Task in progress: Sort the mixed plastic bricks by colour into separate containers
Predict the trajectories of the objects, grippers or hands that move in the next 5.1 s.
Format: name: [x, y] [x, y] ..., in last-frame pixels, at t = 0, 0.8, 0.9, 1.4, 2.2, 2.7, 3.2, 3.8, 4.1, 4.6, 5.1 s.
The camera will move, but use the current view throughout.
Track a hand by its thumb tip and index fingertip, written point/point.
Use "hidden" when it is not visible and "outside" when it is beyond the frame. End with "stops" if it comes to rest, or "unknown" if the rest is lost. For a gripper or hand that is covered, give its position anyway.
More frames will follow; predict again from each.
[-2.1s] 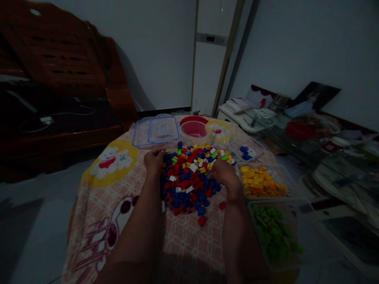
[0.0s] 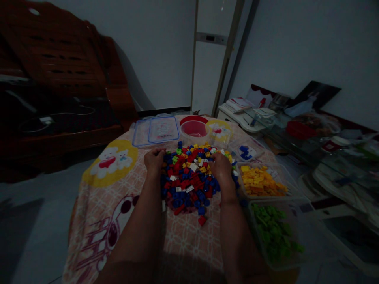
right hand: [211, 162]/[211, 159] [228, 151]/[230, 152] [234, 151]/[236, 151] [242, 151]/[249, 148] [218, 180]/[219, 180] [222, 165]/[221, 168] [242, 153]/[244, 146] [214, 170]/[212, 173] [205, 185]/[206, 181] [210, 181]/[206, 181] [225, 160]/[227, 159]

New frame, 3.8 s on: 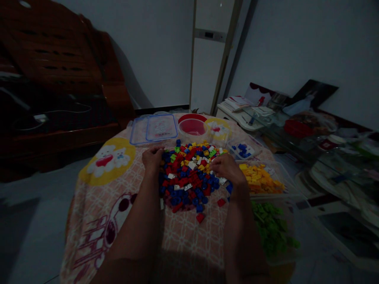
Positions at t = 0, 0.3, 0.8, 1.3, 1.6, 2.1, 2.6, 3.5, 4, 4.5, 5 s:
blue plastic brick: hidden hidden hidden [226, 153] [236, 152] hidden hidden hidden hidden hidden hidden
right hand: [212, 168]/[210, 171] [203, 183]/[204, 179] [208, 179]/[204, 179] [223, 158]/[225, 157] [238, 152]/[241, 152] [243, 150]/[246, 148] [205, 176]/[198, 171] [204, 176]/[204, 172] [236, 150]/[241, 148] [212, 164]/[211, 163] [202, 183]/[199, 174]

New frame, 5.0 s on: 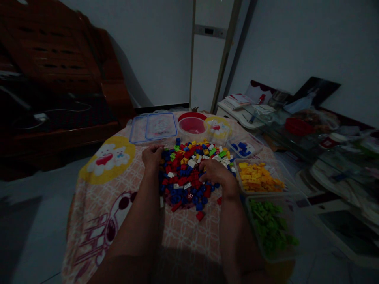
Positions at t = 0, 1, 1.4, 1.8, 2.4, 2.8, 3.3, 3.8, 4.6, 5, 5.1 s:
right hand: [202, 181]/[199, 172] [239, 148]/[242, 145] [223, 150]/[223, 151] [190, 168]/[186, 167] [194, 174]/[191, 170] [200, 161]/[202, 159] [241, 150]/[247, 146] [239, 151]/[240, 146] [234, 160]/[230, 161] [241, 153]/[241, 147] [241, 152]/[242, 146]

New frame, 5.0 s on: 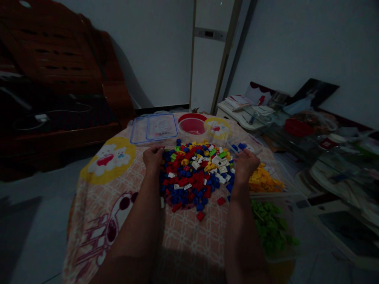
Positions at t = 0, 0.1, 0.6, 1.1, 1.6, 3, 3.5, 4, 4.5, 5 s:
right hand: [241, 154]/[241, 148] [241, 153]/[242, 147] [196, 163]/[194, 165] [185, 178]/[186, 172] [198, 161]/[201, 163] [181, 177]/[180, 177] [194, 161]/[195, 162] [238, 150]/[240, 145] [173, 168]/[175, 169] [188, 170]/[189, 173]

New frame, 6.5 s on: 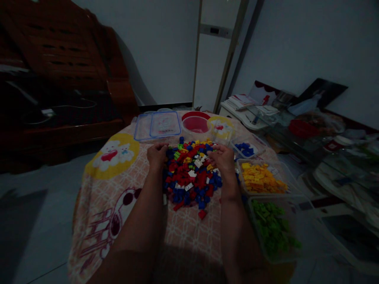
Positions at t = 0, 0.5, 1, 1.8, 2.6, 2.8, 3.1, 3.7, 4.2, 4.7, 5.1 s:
blue plastic brick: [211, 148] [245, 147] hidden hidden hidden hidden hidden hidden hidden hidden hidden
right hand: [208, 152]/[211, 150] [240, 149]/[244, 144] [193, 154]/[190, 156] [162, 180]/[162, 182] [241, 151]/[242, 148] [235, 149]/[233, 147] [199, 151]/[196, 153] [166, 188]/[163, 187] [203, 151]/[205, 150] [237, 148]/[242, 144] [177, 161]/[174, 160]

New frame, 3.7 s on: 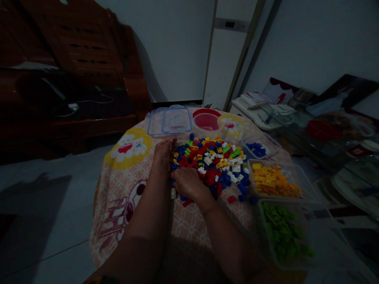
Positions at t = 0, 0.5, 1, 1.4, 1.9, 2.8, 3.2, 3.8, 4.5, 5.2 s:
blue plastic brick: hidden hidden hidden hidden hidden [176, 166] [228, 143] hidden hidden hidden
right hand: [176, 182]/[172, 181] [214, 148]/[216, 148] [249, 148]/[253, 144] [187, 157]/[185, 155] [175, 172]/[175, 170] [173, 171]/[175, 168] [227, 146]/[230, 144] [238, 146]/[238, 143] [175, 174]/[173, 177] [198, 154]/[201, 152]

